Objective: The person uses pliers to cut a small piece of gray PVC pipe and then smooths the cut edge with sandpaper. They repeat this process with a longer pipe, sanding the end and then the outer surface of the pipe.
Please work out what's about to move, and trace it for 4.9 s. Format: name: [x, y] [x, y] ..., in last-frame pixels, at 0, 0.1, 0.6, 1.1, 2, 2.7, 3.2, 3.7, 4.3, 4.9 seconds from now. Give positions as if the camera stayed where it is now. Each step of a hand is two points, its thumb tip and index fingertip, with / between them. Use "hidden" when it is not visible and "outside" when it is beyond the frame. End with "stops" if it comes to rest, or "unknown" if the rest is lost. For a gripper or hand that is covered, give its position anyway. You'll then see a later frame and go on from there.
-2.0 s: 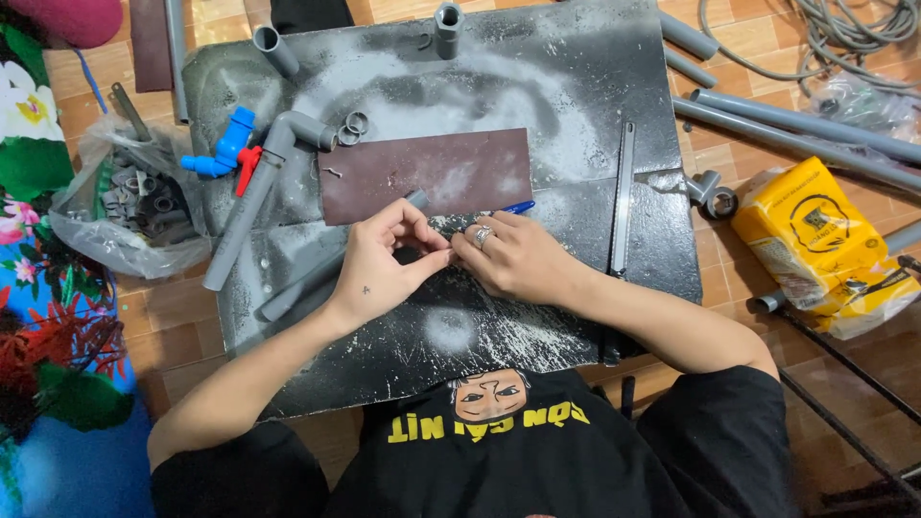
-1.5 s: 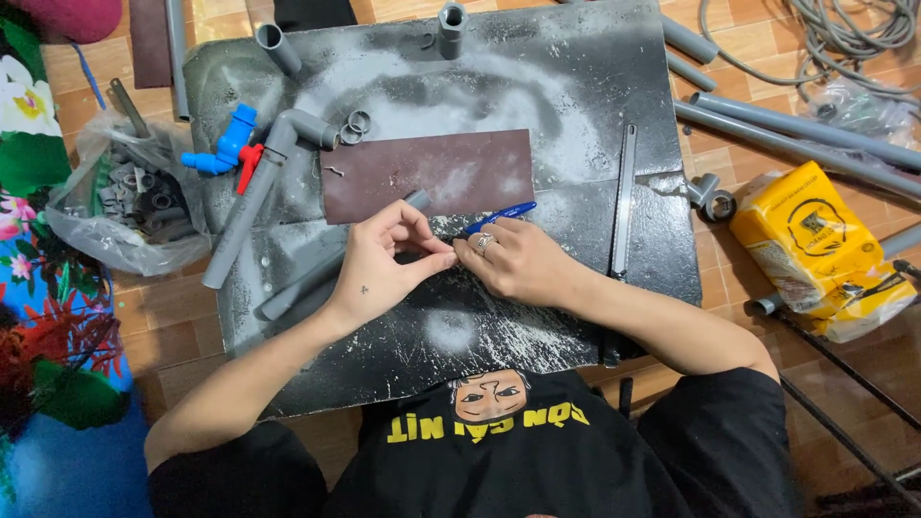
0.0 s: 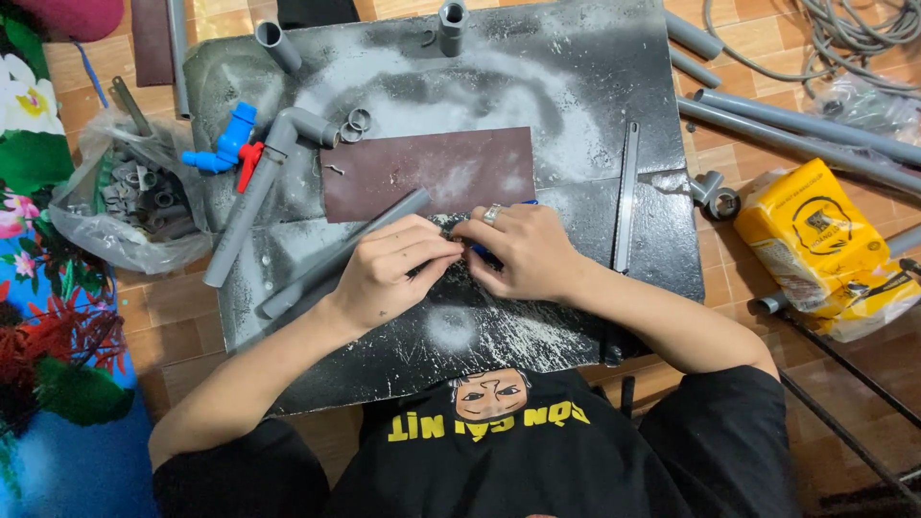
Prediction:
tiny gray PVC piece: [462, 245] [462, 247] [458, 257] [455, 260] [466, 270] [457, 238] [454, 244] [459, 253] [453, 246] [452, 242]
left hand: [451, 244]/[459, 252] [454, 245]/[459, 256] [461, 253]/[455, 254] [463, 256]/[451, 261] [461, 258]/[448, 266] [444, 230]/[442, 238] stops
right hand: [470, 246]/[460, 237] [471, 248]/[455, 240] [461, 252]/[455, 252] [465, 254]/[455, 252] [479, 269]/[474, 276] [467, 240]/[463, 232] [461, 244]/[464, 247] [471, 254]/[477, 259] [459, 247]/[465, 246] [462, 248]/[470, 259]

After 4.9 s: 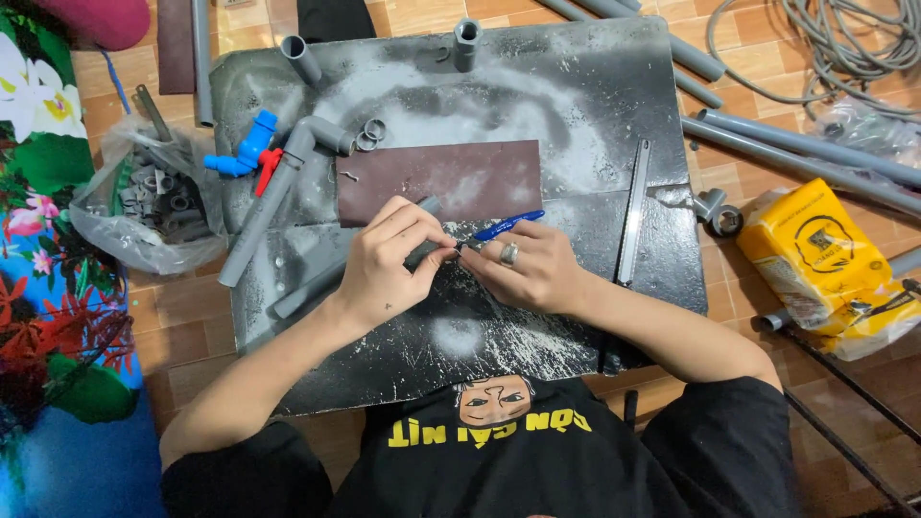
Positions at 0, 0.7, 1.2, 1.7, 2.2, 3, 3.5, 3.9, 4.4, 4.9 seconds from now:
straight gray PVC pipe: [345, 262] [345, 262] [345, 262] [345, 262] [345, 262] [360, 268] [361, 258] [346, 244] [343, 242] [356, 253]
blue-handled cutting pliers: [492, 236] [492, 236] [492, 236] [492, 236] [492, 236] [492, 236] [481, 240] [490, 238] [480, 205] [475, 212]
tiny gray PVC piece: [458, 246] [460, 240] [455, 238] [479, 235] hidden hidden hidden hidden hidden hidden
left hand: [457, 237]/[447, 247] [450, 237]/[451, 242] [442, 234]/[449, 238] [457, 249]/[452, 234] [451, 240]/[445, 222] [430, 245]/[421, 221] [420, 228]/[422, 207] [393, 212]/[411, 180] [405, 209]/[409, 174] [419, 223]/[417, 196]
right hand: [467, 251]/[474, 262] [473, 238]/[470, 238] [468, 241]/[465, 240] [488, 242]/[486, 242] [680, 57]/outside [504, 250]/[509, 211] [516, 265]/[509, 215] [508, 262]/[521, 217] [530, 231]/[496, 195] [497, 229]/[489, 195]

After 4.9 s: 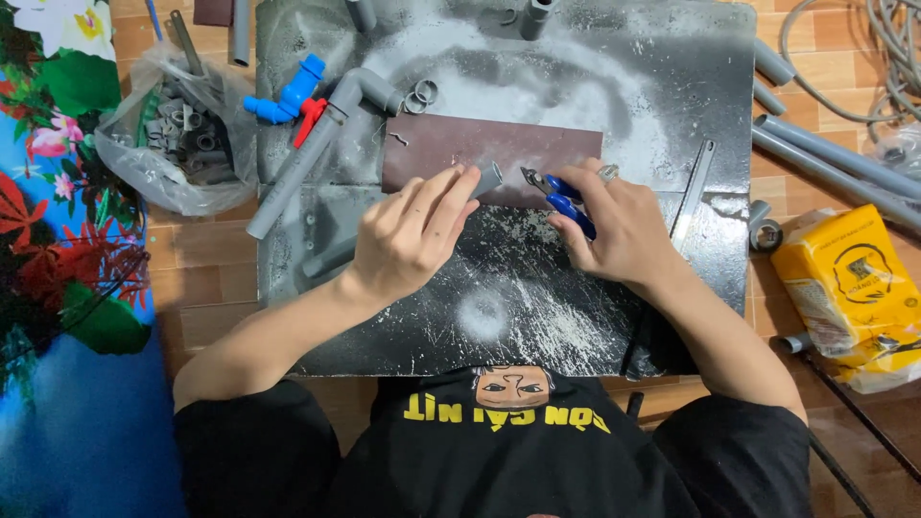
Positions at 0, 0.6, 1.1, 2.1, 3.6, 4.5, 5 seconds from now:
straight gray PVC pipe: [406, 220] [408, 233] [406, 241] [407, 246] [409, 249] [458, 273] [609, 246]
blue-handled cutting pliers: [561, 199] [542, 205] [537, 204] [540, 207] [542, 205] [616, 134] [614, 124]
right hand: [555, 214]/[550, 175] [538, 222]/[552, 180] [536, 220]/[545, 177] [537, 225]/[537, 183] [537, 221]/[537, 178] [599, 146]/[629, 97] [591, 266]/[552, 221]

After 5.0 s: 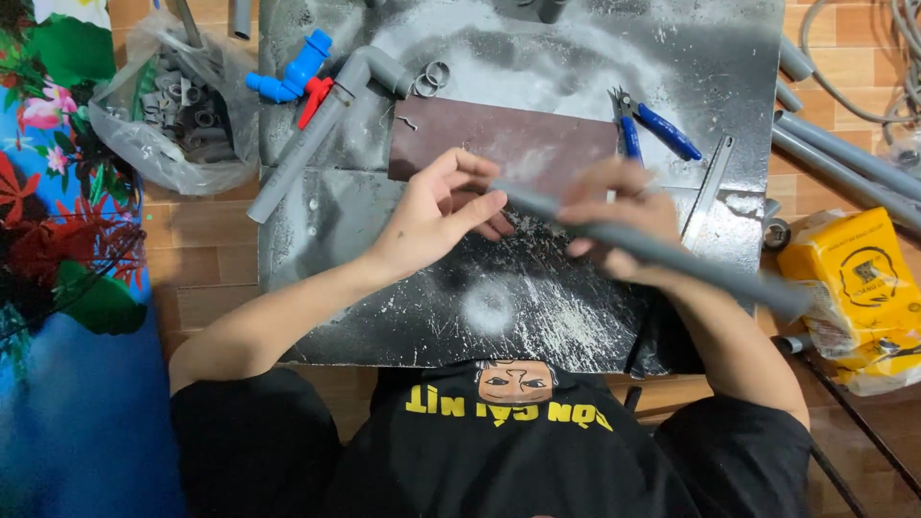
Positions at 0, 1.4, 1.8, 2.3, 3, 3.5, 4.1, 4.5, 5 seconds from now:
straight gray PVC pipe: [633, 245] [693, 183] [645, 155] [660, 120] [640, 141] [668, 97] [640, 150] [644, 129] [655, 115]
maroon sandpaper sheet: [504, 150] [499, 175] stops
left hand: [501, 195]/[495, 173] [477, 201]/[485, 150] [496, 214]/[491, 158] stops
right hand: [606, 264]/[566, 216] [603, 165]/[621, 182] [577, 174]/[578, 159] [575, 156]/[581, 145] [558, 170]/[562, 161] [585, 145]/[596, 129] [568, 161]/[576, 147] [576, 151]/[583, 140] [579, 150]/[587, 147]

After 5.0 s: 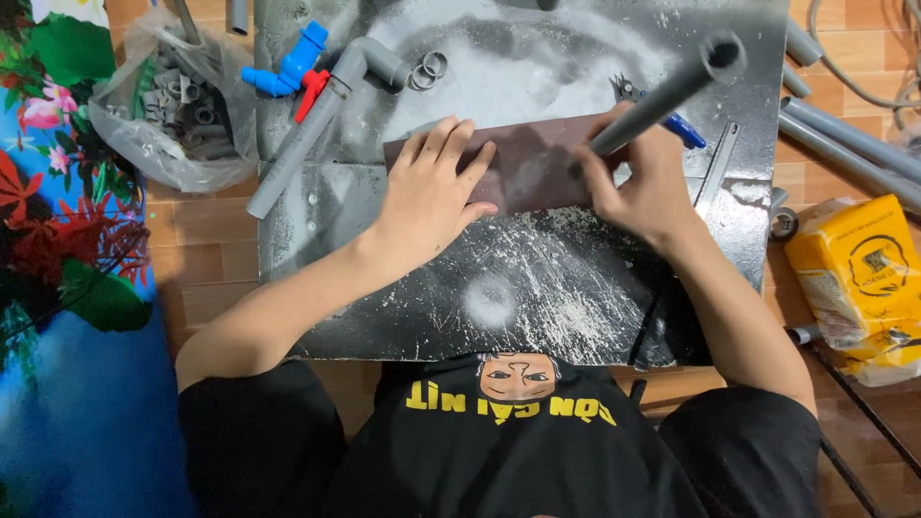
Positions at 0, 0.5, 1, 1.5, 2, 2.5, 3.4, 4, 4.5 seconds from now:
straight gray PVC pipe: [655, 105] [647, 117] [636, 131] [627, 134] [647, 106] [659, 113] [645, 122] [651, 130] [642, 142]
right hand: [578, 143]/[586, 139] [570, 153]/[579, 143] [566, 160]/[572, 150] [557, 159]/[563, 152] [566, 141]/[574, 136] [578, 137]/[587, 130] [569, 160]/[577, 152] [576, 151]/[585, 149] [570, 157]/[583, 153]

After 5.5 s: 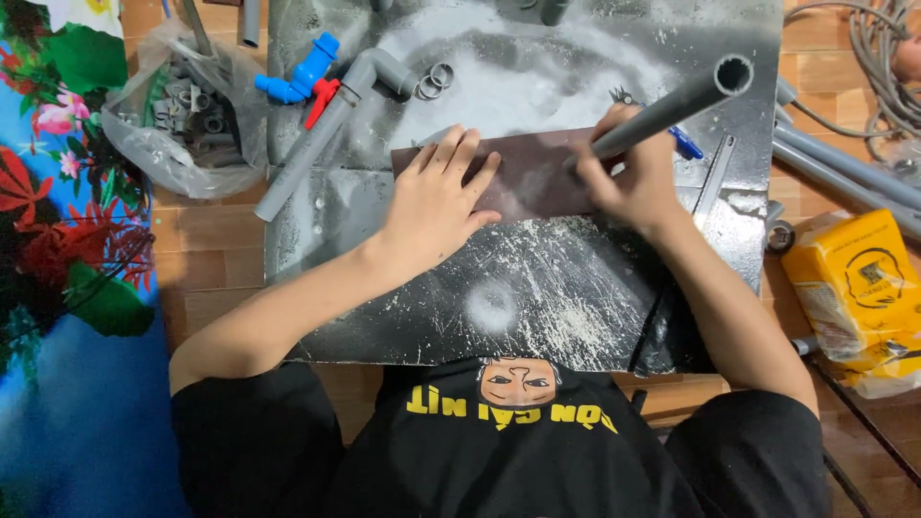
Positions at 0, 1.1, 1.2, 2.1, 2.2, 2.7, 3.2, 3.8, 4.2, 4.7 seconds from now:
straight gray PVC pipe: [662, 115] [672, 106] [642, 132] [652, 125] [647, 149] [653, 119] [660, 106] [669, 93] [663, 105] [667, 115]
left hand: [498, 214]/[496, 155] [498, 212]/[497, 156] [498, 212]/[497, 156] [501, 213]/[500, 156] [500, 210]/[500, 155] [501, 215]/[502, 157] [502, 216]/[501, 158] [504, 220]/[501, 163] [495, 208]/[511, 183] [436, 170]/[433, 159]
right hand: [578, 141]/[592, 135] [591, 138]/[603, 135] [561, 158]/[572, 151] [564, 157]/[578, 152] [572, 175]/[585, 174] [568, 154]/[582, 150] [580, 137]/[595, 133] [576, 140]/[593, 131] [576, 152]/[589, 144] [576, 149]/[593, 140]

